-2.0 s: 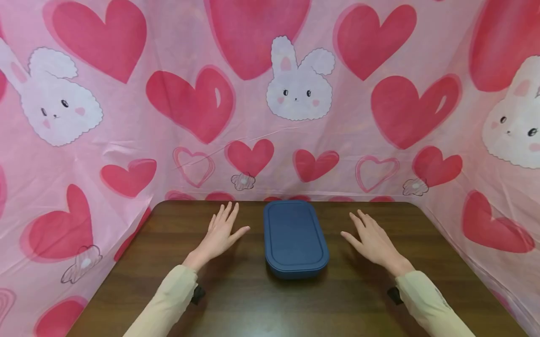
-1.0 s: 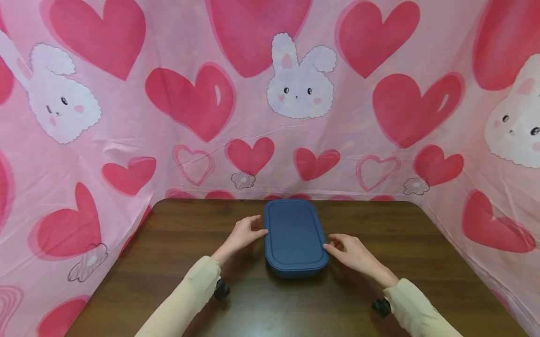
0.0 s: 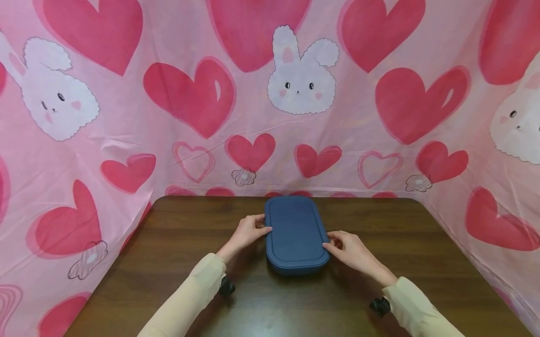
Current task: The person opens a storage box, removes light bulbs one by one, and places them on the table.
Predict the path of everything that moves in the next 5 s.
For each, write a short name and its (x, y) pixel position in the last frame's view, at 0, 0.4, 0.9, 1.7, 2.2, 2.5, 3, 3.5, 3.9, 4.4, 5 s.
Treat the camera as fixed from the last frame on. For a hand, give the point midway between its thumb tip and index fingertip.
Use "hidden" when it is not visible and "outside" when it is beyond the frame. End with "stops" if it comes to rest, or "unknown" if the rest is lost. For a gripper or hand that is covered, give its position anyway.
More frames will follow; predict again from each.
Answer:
blue storage box lid: (296, 230) (297, 228) (290, 225) (253, 226) (230, 230) (219, 233) (208, 240) (205, 242) stops
left hand: (269, 223) (269, 223) (261, 219) (226, 220) (202, 225) (192, 229) (182, 235) (179, 237) (180, 237) (180, 242) (181, 242)
right hand: (325, 243) (326, 239) (319, 237) (282, 240) (257, 246) (246, 250) (233, 257) (229, 260) stops

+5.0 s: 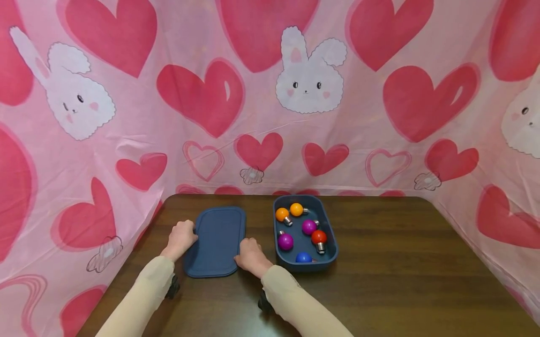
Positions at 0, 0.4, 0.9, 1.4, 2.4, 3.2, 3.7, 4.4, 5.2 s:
blue light bulb: (304, 257) (304, 257) (304, 257) (304, 257) (304, 257) (304, 257) (304, 257) (302, 257) (303, 245)
left hand: (191, 239) (194, 239) (197, 233) (215, 222) (261, 220) (277, 228) stops
right hand: (238, 255) (238, 259) (237, 253) (247, 246) (295, 243) (305, 255) (304, 257) (303, 258) (304, 246)

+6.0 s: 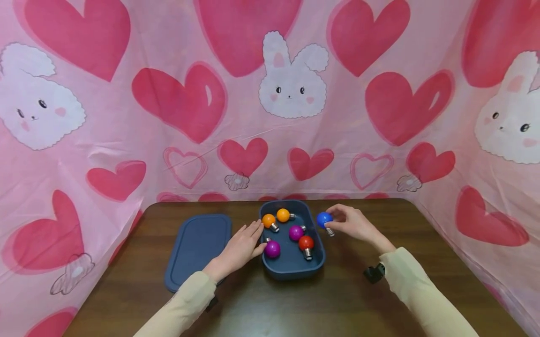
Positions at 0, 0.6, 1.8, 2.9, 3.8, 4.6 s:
blue light bulb: (325, 221) (340, 224) (342, 228) (344, 228) stops
right hand: (327, 221) (344, 224) (346, 227) (350, 226) (346, 217) (314, 219)

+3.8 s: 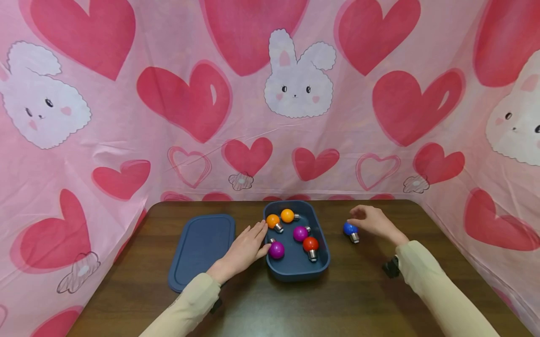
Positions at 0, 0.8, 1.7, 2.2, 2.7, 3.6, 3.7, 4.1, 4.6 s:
purple light bulb: (300, 233) (300, 233) (300, 233) (299, 233) (299, 234) (298, 233) (298, 232) (299, 224) (308, 212)
right hand: (352, 219) (320, 220) (300, 231) (298, 233) (298, 235) (296, 235) (295, 234) (298, 225) (309, 214)

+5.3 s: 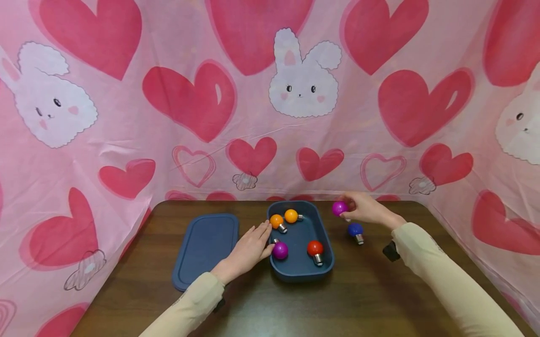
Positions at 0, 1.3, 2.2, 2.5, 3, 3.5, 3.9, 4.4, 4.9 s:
purple light bulb: (340, 209) (370, 224) (369, 229) (369, 229) (367, 230) (364, 230) (360, 231) (355, 235) (353, 236)
right hand: (340, 211) (373, 225) (373, 232) (373, 232) (373, 231) (370, 230) (365, 231) (360, 235) (358, 238)

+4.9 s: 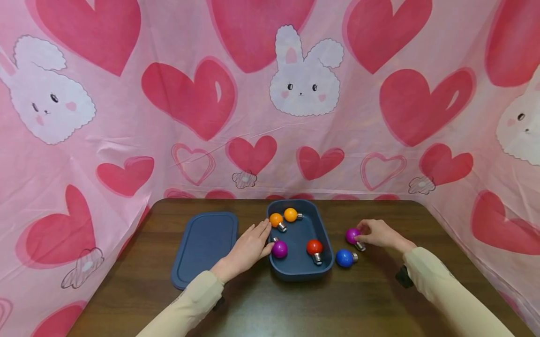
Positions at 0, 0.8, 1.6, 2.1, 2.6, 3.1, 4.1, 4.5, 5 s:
right hand: (358, 237) (356, 239) (357, 239) (354, 229) (336, 230) (320, 238) (311, 249) (307, 252) (305, 252)

